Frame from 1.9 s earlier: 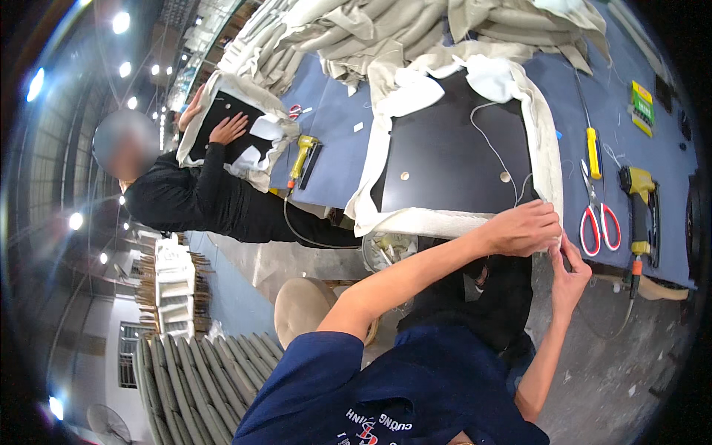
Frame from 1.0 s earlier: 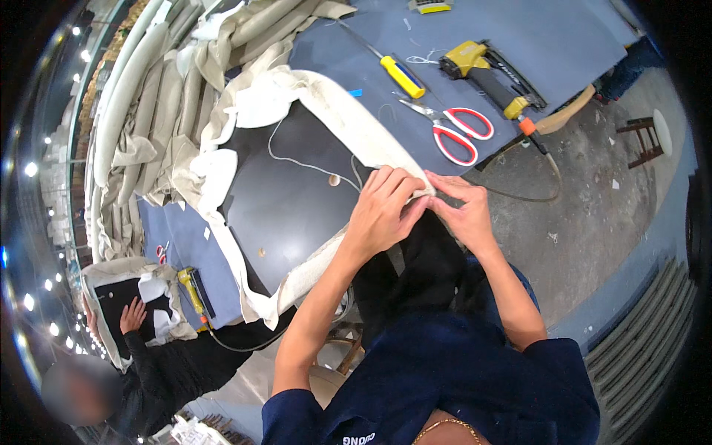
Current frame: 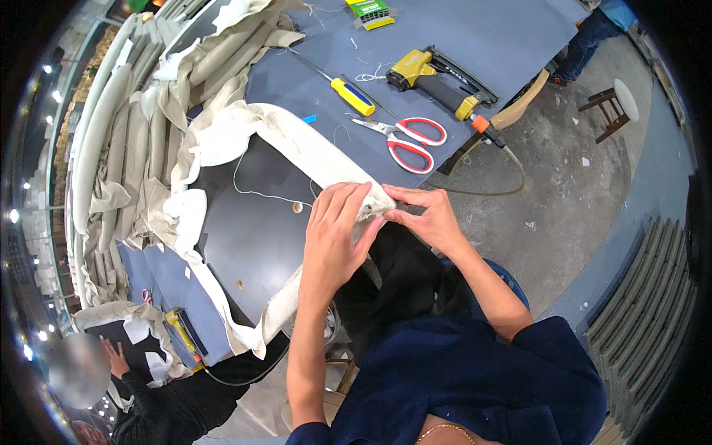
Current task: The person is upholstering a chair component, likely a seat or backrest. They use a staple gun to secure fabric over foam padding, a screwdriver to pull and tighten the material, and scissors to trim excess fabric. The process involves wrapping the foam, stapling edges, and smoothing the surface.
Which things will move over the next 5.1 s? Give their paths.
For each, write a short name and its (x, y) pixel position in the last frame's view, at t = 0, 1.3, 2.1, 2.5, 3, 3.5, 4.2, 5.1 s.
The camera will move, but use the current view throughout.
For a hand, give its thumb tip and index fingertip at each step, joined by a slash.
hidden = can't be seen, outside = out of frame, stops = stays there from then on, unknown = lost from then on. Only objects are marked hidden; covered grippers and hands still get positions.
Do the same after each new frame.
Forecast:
black seat panel with beige fabric cover: (267, 217) (275, 214) (278, 205) (273, 213) (261, 212) (255, 220) (254, 217) (266, 216)
left hand: (372, 219)/(366, 189) (377, 202)/(373, 198) (375, 196)/(370, 196) (356, 194)/(352, 192) (365, 199)/(360, 189) (390, 193)/(379, 193) (394, 189)/(391, 185) (380, 188)/(376, 184)
right hand: (388, 216)/(388, 189) (382, 210)/(379, 185) (382, 207)/(382, 187) (369, 201)/(367, 186) (377, 196)/(372, 185) (396, 194)/(392, 184) (404, 187)/(400, 177) (381, 199)/(381, 179)

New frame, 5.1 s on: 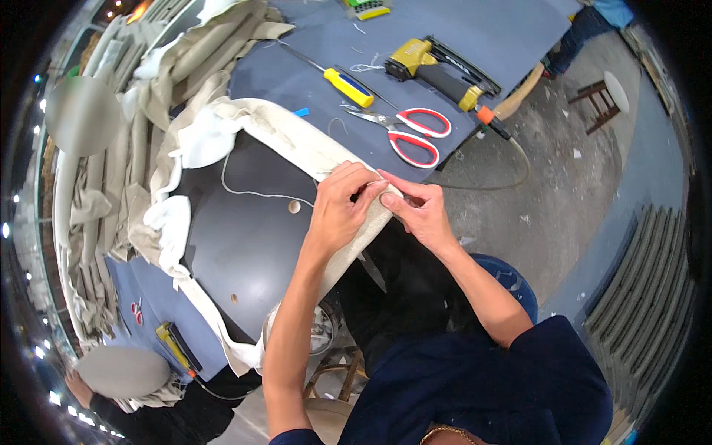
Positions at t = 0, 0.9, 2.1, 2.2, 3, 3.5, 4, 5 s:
black seat panel with beige fabric cover: (258, 220) (256, 227) (259, 229) (259, 229) (259, 229) (252, 239) (251, 223) (253, 226)
yellow and black pneumatic staple gun: (439, 72) (439, 72) (447, 205) (447, 204) (437, 200) (426, 197) (459, 64) (454, 70)
long yellow-handled screwdriver: (347, 86) (347, 86) (347, 86) (347, 86) (347, 86) (347, 86) (347, 86) (407, 175)
left hand: (384, 184)/(380, 181) (385, 176)/(376, 168) (383, 161)/(381, 158) (382, 160)/(381, 157) (382, 161)/(378, 154) (354, 159)/(354, 139) (371, 159)/(369, 150) (367, 153)/(365, 144)
right hand: (384, 197)/(382, 176) (401, 178)/(394, 163) (431, 199)/(437, 188) (431, 202)/(438, 188) (427, 194)/(430, 189) (404, 186)/(418, 180) (448, 67)/(453, 52) (402, 171)/(403, 161)

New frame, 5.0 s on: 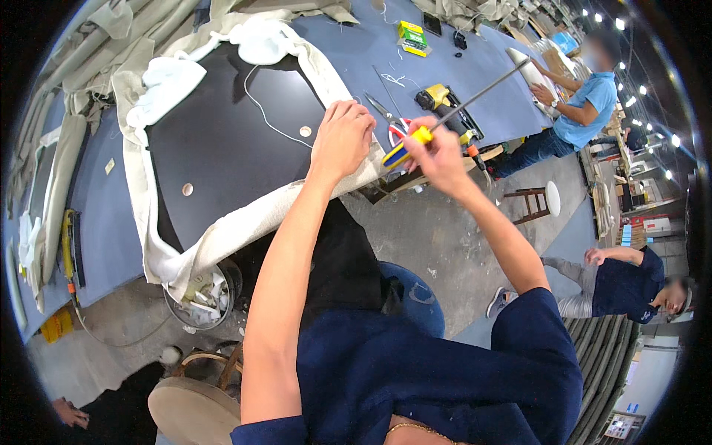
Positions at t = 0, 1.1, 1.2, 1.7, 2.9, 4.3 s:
black seat panel with beige fabric cover: (236, 139) (239, 133) (235, 144) (236, 139) (229, 134) outside
long yellow-handled screwdriver: (409, 145) (412, 197) (419, 184) (375, 94) hidden (392, 96)
left hand: (372, 127)/(372, 121) (361, 177)/(360, 153) (372, 180)/(371, 158) (395, 168)/(401, 158) (169, 248)/(171, 240) unknown
right hand: (406, 141)/(408, 136) (393, 169)/(389, 162) (401, 156)/(398, 148) (370, 75)/(368, 67) (331, 82)/(339, 80) (396, 107)/(381, 99)

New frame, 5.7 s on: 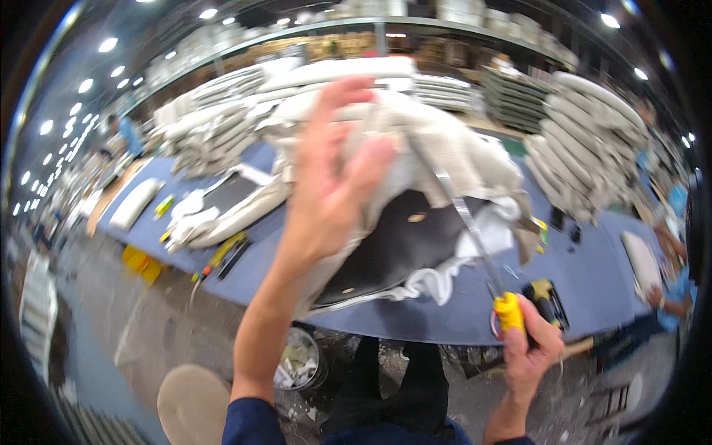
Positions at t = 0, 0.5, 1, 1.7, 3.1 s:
black seat panel with beige fabric cover: (403, 217) (394, 240) (426, 208) (422, 213) (429, 209)
long yellow-handled screwdriver: (511, 315) (531, 293) (516, 311) (536, 318) (541, 314)
left hand: (402, 140)/(390, 96) (437, 128)/(416, 109) (430, 124)/(426, 101) (434, 131)/(430, 105) (445, 130)/(438, 111)
right hand: (508, 329)/(521, 299) (515, 299)/(536, 270) (499, 314)/(526, 289) (522, 325)/(542, 297) (532, 325)/(554, 297)

